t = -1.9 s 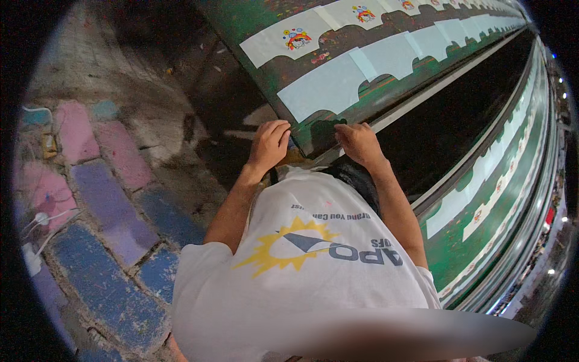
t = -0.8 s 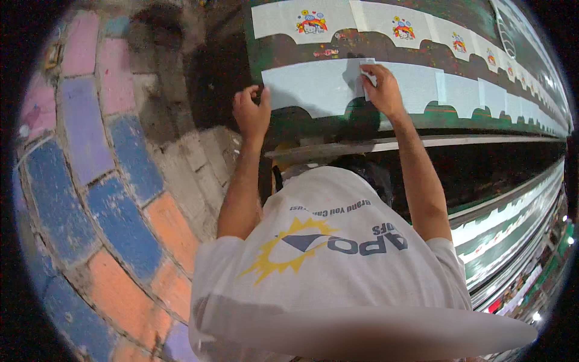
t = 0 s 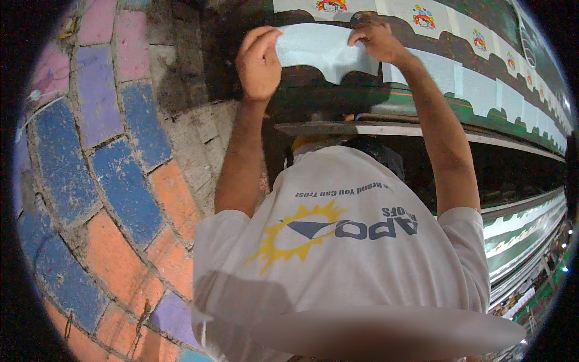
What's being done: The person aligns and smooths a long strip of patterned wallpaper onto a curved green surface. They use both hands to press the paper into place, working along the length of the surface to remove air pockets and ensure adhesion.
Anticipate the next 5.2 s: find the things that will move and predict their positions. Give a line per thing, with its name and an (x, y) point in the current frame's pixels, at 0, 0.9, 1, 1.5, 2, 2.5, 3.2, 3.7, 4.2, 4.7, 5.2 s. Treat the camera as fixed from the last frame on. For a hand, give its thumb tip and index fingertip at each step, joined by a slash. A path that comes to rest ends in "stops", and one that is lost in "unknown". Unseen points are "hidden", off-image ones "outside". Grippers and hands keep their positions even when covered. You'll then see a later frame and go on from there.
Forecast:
pale blue fabric cutout: (429, 71) (429, 71) (429, 71) (429, 71) (429, 71) (429, 71) (422, 71) (446, 77) (450, 77) (421, 64) (418, 62)
left hand: (275, 39)/(281, 31) (274, 54)/(272, 38) (274, 58)/(273, 44) (280, 52)/(278, 38) (279, 52)/(277, 37) (302, 49)/(290, 27) (388, 57)/(381, 42) (406, 48)/(399, 39) (367, 40)/(358, 37) (355, 38)/(346, 39) (359, 35)/(347, 33)
right hand: (367, 43)/(354, 45) (385, 54)/(384, 34) (388, 56)/(387, 35) (384, 54)/(380, 30) (382, 53)/(376, 29) (402, 59)/(403, 41) (442, 65)/(444, 55) (436, 56)/(436, 48) (453, 55)/(449, 48) (443, 52)/(442, 51) (442, 50)/(444, 52)

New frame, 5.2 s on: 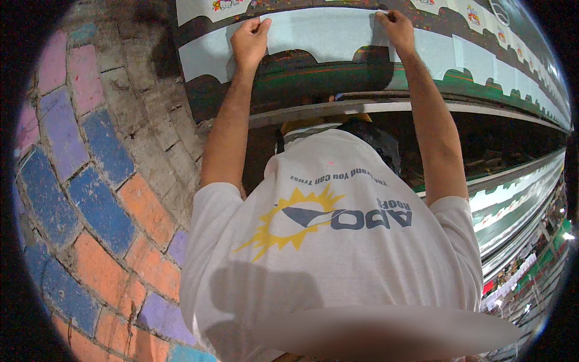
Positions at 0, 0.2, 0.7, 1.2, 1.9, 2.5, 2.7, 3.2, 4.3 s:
pale blue fabric cutout: (432, 51) (432, 51) (432, 51) (409, 46) (426, 54) (412, 38) (410, 36) (414, 35) (452, 45)
left hand: (269, 21)/(260, 21) (269, 20)/(260, 19) (300, 38)/(281, 16) (385, 47)/(368, 18) (395, 35)/(395, 28) (364, 16)/(350, 11) (356, 13)/(344, 12) (363, 16)/(352, 12) (413, 45)/(397, 16)
right hand: (377, 14)/(383, 16) (376, 13)/(382, 15) (389, 12)/(381, 11) (440, 39)/(441, 31) (431, 41)/(433, 28) (433, 29)/(437, 27) (434, 27)/(438, 26) (434, 28)/(440, 27) (470, 40)/(462, 37)

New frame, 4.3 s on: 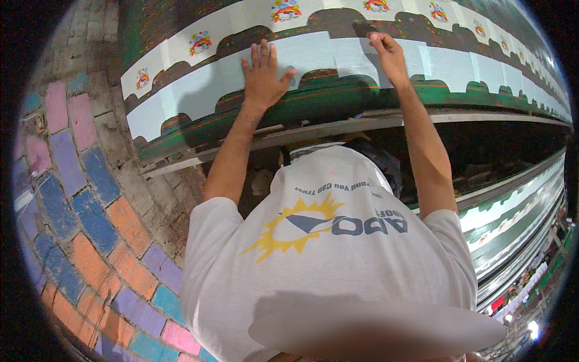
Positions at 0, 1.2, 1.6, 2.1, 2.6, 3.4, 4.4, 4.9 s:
pale blue fabric cutout: (362, 57) (387, 61) (370, 52) (365, 51) (365, 51) (392, 52) stops
left hand: (294, 70)/(271, 45) (330, 57)/(325, 55) (316, 54)/(312, 42) (319, 58)/(315, 46) (317, 55)/(313, 40) (357, 51)/(332, 31) (412, 50)/(407, 46) (416, 50)/(413, 48)
right hand: (372, 36)/(368, 35) (399, 48)/(401, 42) (393, 35)/(399, 30) (393, 34)/(404, 33) (393, 32)/(405, 33) (449, 51)/(451, 42) (441, 56)/(445, 42) (443, 54)/(443, 45)

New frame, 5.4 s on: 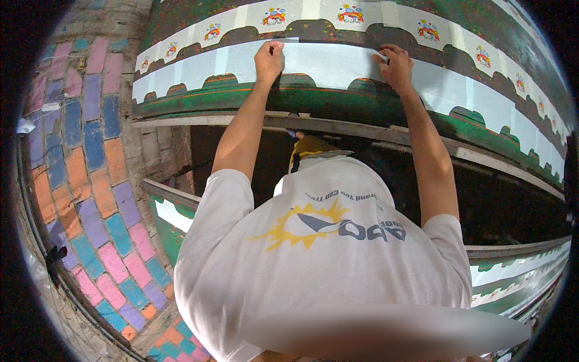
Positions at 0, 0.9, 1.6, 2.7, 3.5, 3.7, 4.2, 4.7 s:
pale blue fabric cutout: (432, 86) (432, 86) (432, 86) (428, 83) (416, 72) stops
left hand: (281, 44)/(278, 45) (284, 46)/(269, 41) (295, 50)/(288, 40) (381, 62)/(382, 57) (365, 50)/(354, 44) (370, 52)/(360, 47) (373, 59)/(370, 51) (375, 59)/(374, 51)
right hand: (376, 57)/(381, 53) (376, 53)/(383, 53) (380, 54)/(387, 57) (451, 84)/(452, 72) (445, 73)/(450, 74) (446, 75)/(453, 79) (450, 79)/(454, 80) (450, 80)/(456, 81)

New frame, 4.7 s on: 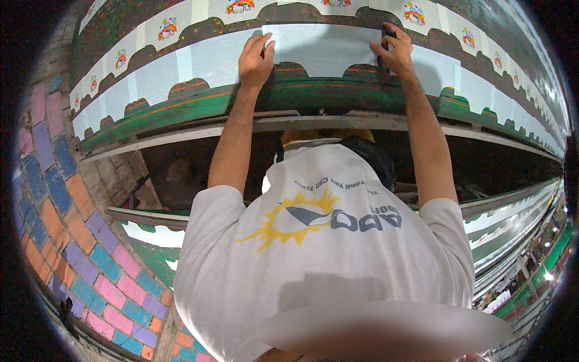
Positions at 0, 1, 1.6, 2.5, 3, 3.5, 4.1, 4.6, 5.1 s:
pale blue fabric cutout: (321, 48) (307, 46) stops
pale blue fabric cutout: (434, 71) (434, 71) (430, 71) (407, 59) stops
left hand: (274, 44)/(271, 35) (342, 47)/(315, 26) (378, 49)/(373, 43) (352, 37)/(345, 41) (356, 38)/(345, 38) (375, 40)/(362, 25) (426, 66)/(414, 41) (444, 68)/(441, 62) (435, 60)/(429, 47)
right hand: (372, 45)/(382, 44) (433, 56)/(435, 52) (437, 60)/(439, 49) (429, 51)/(432, 48) (429, 51)/(435, 48) (448, 45)/(438, 48) (458, 73)/(454, 67) (473, 81)/(474, 69) (472, 78)/(472, 72)

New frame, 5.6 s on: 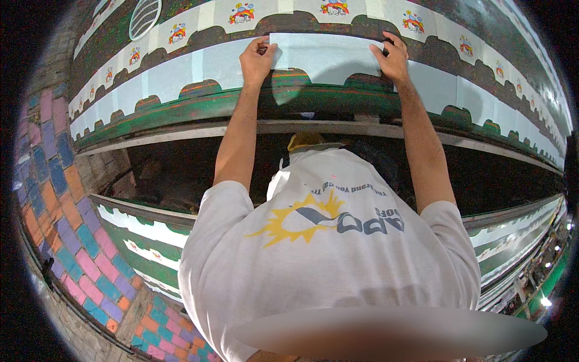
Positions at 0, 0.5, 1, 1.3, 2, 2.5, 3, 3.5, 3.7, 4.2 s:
pale blue fabric cutout: (326, 56) (321, 56) (343, 57) stops
pale blue fabric cutout: (434, 88) (434, 88) (434, 88) (434, 88) (433, 89) (411, 72) (404, 68) (400, 66) stops
left hand: (275, 45)/(267, 39) (278, 45)/(271, 39) (308, 44)/(291, 25) (328, 46)/(306, 28) (378, 52)/(374, 51) (352, 40)/(347, 38) (355, 39)/(349, 37) (357, 38)/(349, 35) (359, 38)/(350, 33) (392, 56)/(371, 36)
right hand: (371, 48)/(380, 46) (373, 46)/(385, 50) (380, 38)/(379, 40) (413, 45)/(405, 41) (441, 78)/(443, 68) (434, 65)/(437, 65) (434, 65)/(438, 65) (435, 64)/(439, 65) (434, 63)/(438, 65) (456, 72)/(454, 67)

